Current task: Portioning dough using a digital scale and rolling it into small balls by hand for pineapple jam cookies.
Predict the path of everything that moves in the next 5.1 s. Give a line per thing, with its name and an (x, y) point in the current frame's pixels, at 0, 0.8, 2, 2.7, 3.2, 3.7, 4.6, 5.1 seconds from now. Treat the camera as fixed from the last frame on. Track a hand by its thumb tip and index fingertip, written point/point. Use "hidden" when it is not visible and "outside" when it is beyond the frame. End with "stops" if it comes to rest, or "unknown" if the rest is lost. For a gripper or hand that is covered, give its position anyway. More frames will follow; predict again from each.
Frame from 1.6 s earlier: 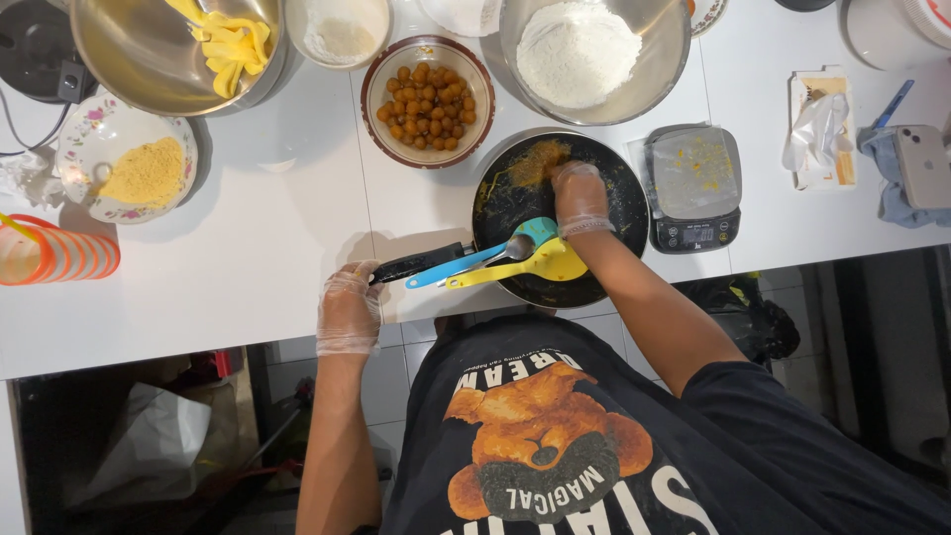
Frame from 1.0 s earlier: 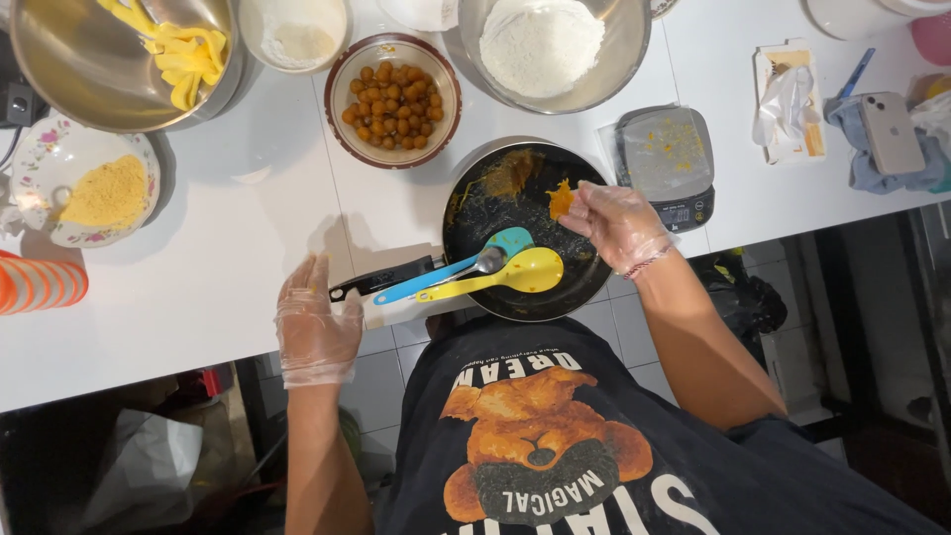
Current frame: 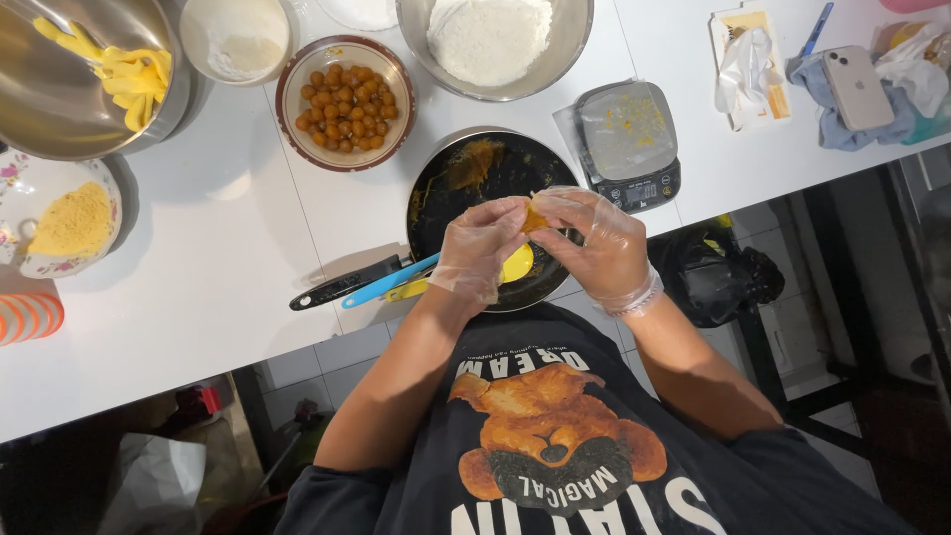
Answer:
pineapple jam portion: (532, 218) (530, 218) (623, 125) (638, 122) (650, 119) (630, 143) hidden hidden
left hand: (522, 208)/(519, 202) (526, 211)/(515, 206) (449, 205)/(458, 192) (450, 200)/(452, 164) (457, 197)/(452, 170) (475, 172)/(524, 153) (466, 221)/(528, 184) (430, 251)/(514, 167)
right hand: (524, 231)/(535, 203) (539, 214)/(537, 206) (661, 111)/(656, 109) (616, 131)/(612, 125) (652, 106)/(639, 106) (609, 153)/(599, 128) (507, 304)/(474, 189) (471, 313)/(425, 218)

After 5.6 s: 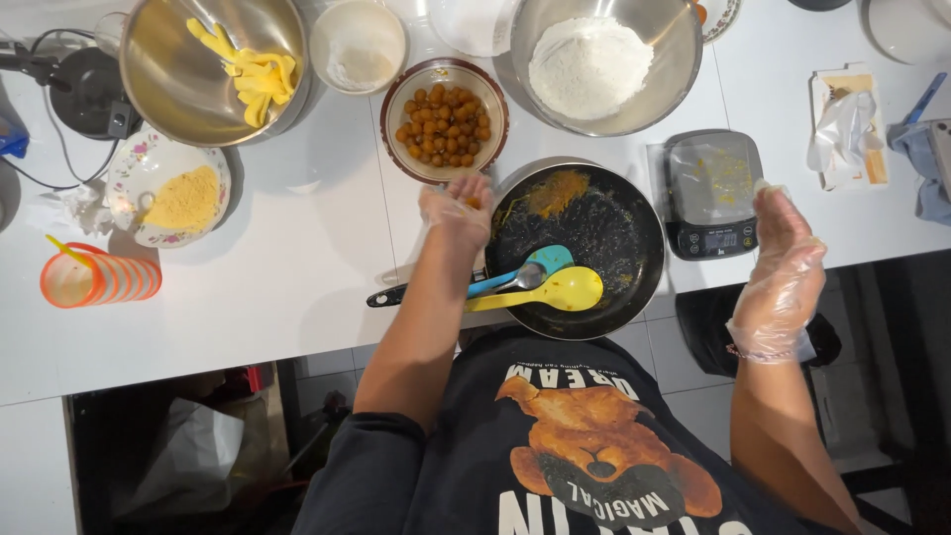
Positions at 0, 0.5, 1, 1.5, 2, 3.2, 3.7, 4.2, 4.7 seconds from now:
pineapple jam portion: hidden hidden (563, 188) (580, 210) (596, 238) (718, 188) (720, 182) stops
left hand: (424, 187)/(466, 175) (374, 122)/(420, 118) (275, 252)/(316, 226) (357, 233)/(397, 208) (598, 226)/(600, 222) (545, 221)/(565, 203) (439, 217)/(454, 198) (416, 219)/(429, 198) (417, 216)/(431, 195)
right hand: (817, 253)/(774, 195) (588, 217)/(589, 192) (555, 196)/(565, 184) (578, 221)/(579, 212) (598, 252)/(602, 237) (724, 180)/(708, 181) (684, 182)/(679, 162) (580, 214)/(566, 200) (593, 237)/(588, 238)

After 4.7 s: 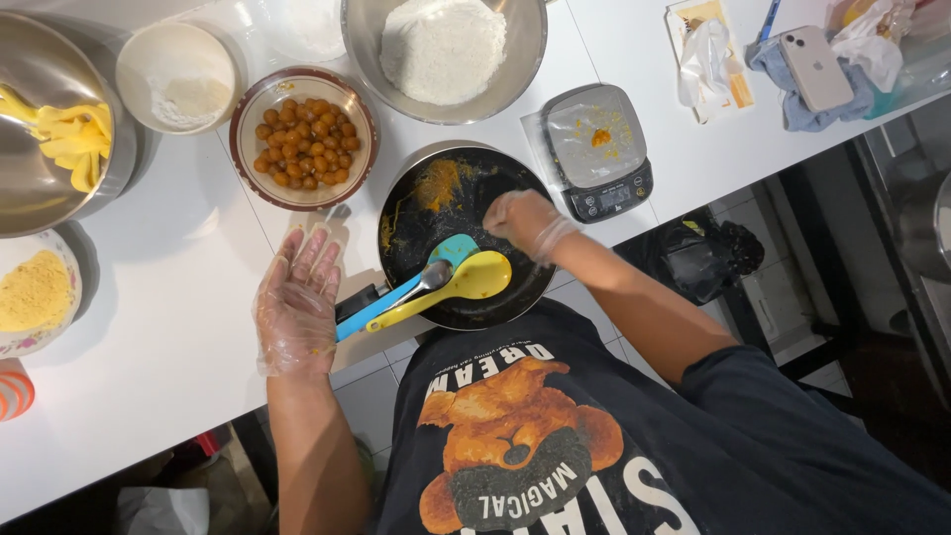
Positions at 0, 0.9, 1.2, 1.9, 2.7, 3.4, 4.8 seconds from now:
clear plastic sheet: (590, 138) (590, 138) (585, 136) (559, 150) stops
pineapple jam portion: (600, 137) (599, 129) (611, 127) (494, 248) (346, 197) (243, 162) hidden
left hand: (278, 262)/(295, 231) (311, 274)/(324, 243) (309, 282)/(322, 250) (447, 209)/(504, 182) (370, 221)/(451, 186) (176, 144)/(224, 148) (331, 357)/(324, 342)
right hand: (493, 223)/(489, 224) (592, 136)/(593, 125) (617, 127)/(609, 119) (503, 258)/(483, 235) (449, 360)/(412, 228) (598, 217)/(573, 176) (473, 217)/(473, 212)

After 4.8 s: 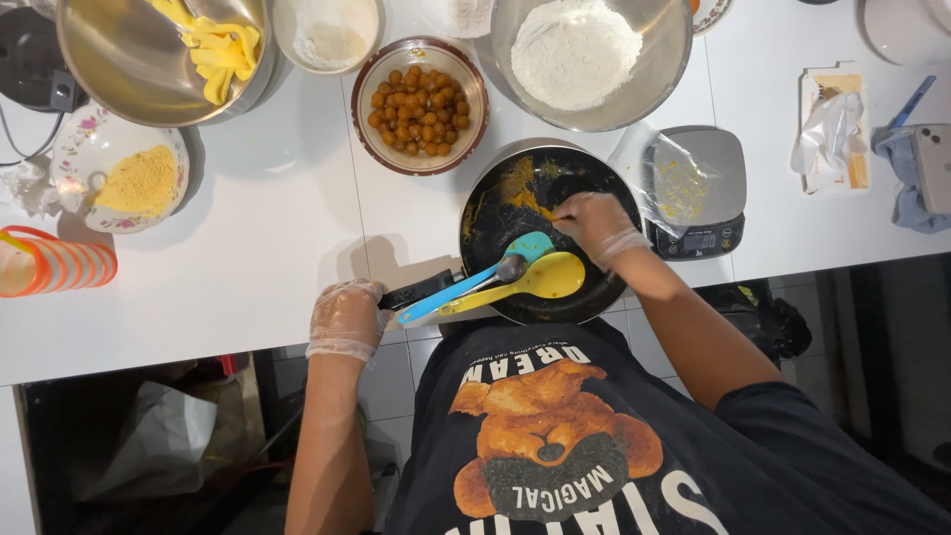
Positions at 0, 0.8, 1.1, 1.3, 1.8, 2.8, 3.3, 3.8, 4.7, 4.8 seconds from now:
clear plastic sheet: (664, 180) (664, 180) (664, 180) (664, 180) (664, 180) (689, 188) (700, 173) stops
pineapple jam portion: (547, 214) (594, 245) (589, 243) (591, 252) (699, 217) (886, 247) (842, 208) (720, 164) (737, 161) (737, 161)
left hand: (386, 314)/(383, 298) (582, 247)/(581, 230) (588, 248)/(584, 229) (592, 255)/(583, 240) (534, 214)/(533, 202) (669, 145)/(671, 146) (659, 143)/(655, 156) (655, 163)/(650, 172) (580, 211)/(544, 155) (534, 238)/(469, 172)
right hand: (553, 221)/(553, 216) (584, 260)/(602, 241) (576, 266)/(586, 244) (583, 261)/(588, 247) (712, 222)/(707, 211) (893, 258)/(882, 245) (837, 222)/(833, 200) (725, 173)/(719, 167) (793, 156)/(798, 132) (756, 164)/(765, 125)

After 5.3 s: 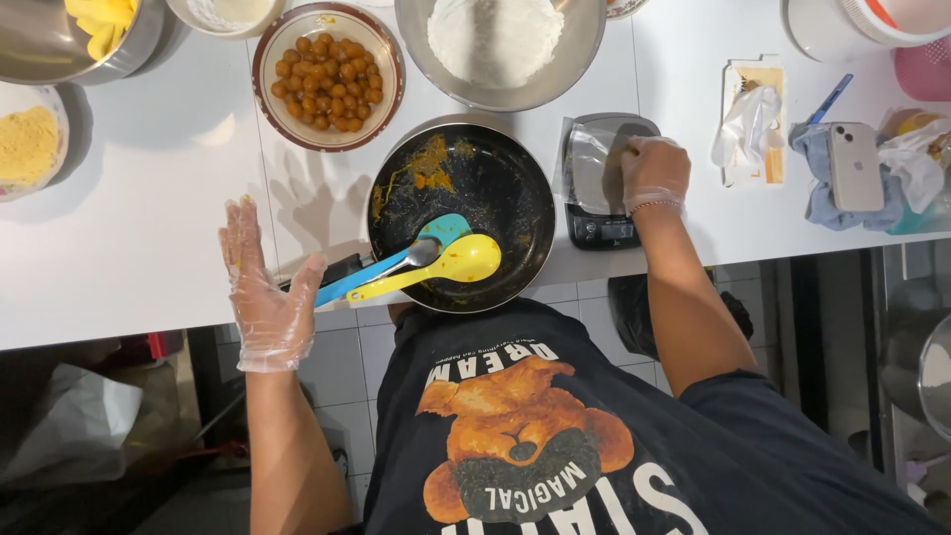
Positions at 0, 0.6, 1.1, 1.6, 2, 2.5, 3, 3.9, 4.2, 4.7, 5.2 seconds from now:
pineapple jam portion: (651, 144) (672, 140) hidden hidden hidden hidden hidden hidden hidden hidden hidden
left hand: (322, 256)/(246, 200) (394, 220)/(350, 160) (422, 180)/(501, 159) (396, 186)/(498, 185) (370, 178)/(457, 173) (366, 185)/(418, 183) outside/(269, 6) (135, 102)/(158, 100) (144, 284)/(152, 274) (129, 315)/(134, 300) (157, 307)/(162, 292)
right hand: (629, 153)/(632, 143) (678, 132)/(673, 121) (472, 320)/(472, 225) (428, 343)/(425, 190) (363, 339)/(348, 172) (359, 272)/(322, 183) (663, 194)/(617, 146) (480, 191)/(483, 151) (433, 185)/(410, 142) (421, 178)/(429, 163) (437, 184)/(433, 165)

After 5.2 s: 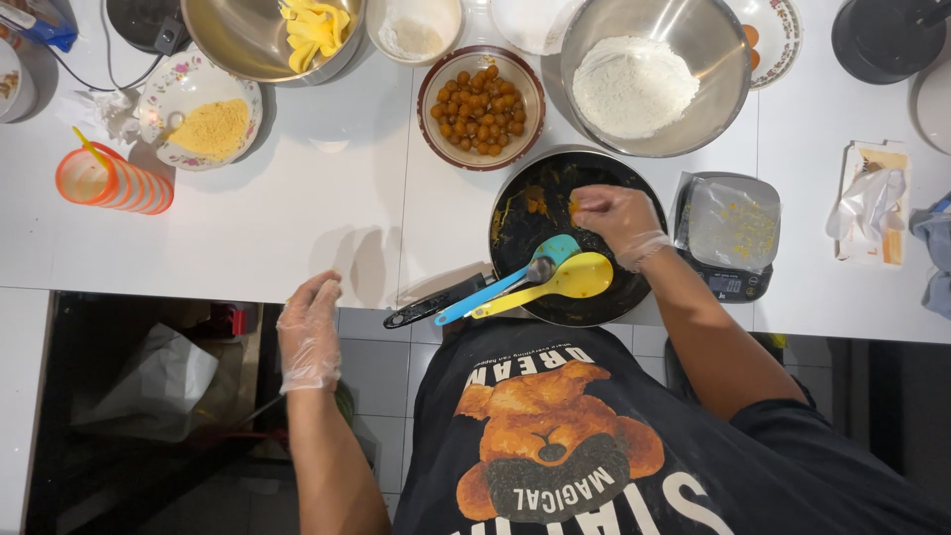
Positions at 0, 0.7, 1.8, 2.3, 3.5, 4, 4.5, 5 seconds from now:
pineapple jam portion: (574, 207) (598, 254) (734, 221) (734, 221) (745, 212) (784, 198) hidden hidden
left hand: (338, 282)/(339, 270) (557, 210)/(608, 214) (405, 211)/(450, 185) (333, 228)/(372, 200) (356, 224)/(392, 196) (424, 218)/(466, 199) (549, 206)/(610, 198) (522, 237)/(581, 188)
right hand: (572, 217)/(570, 200) (602, 260)/(615, 253) (768, 218)/(765, 197) (545, 216)/(546, 193) (739, 222)/(742, 216) (772, 218)/(777, 203) (535, 364)/(532, 238) (559, 350)/(545, 229)

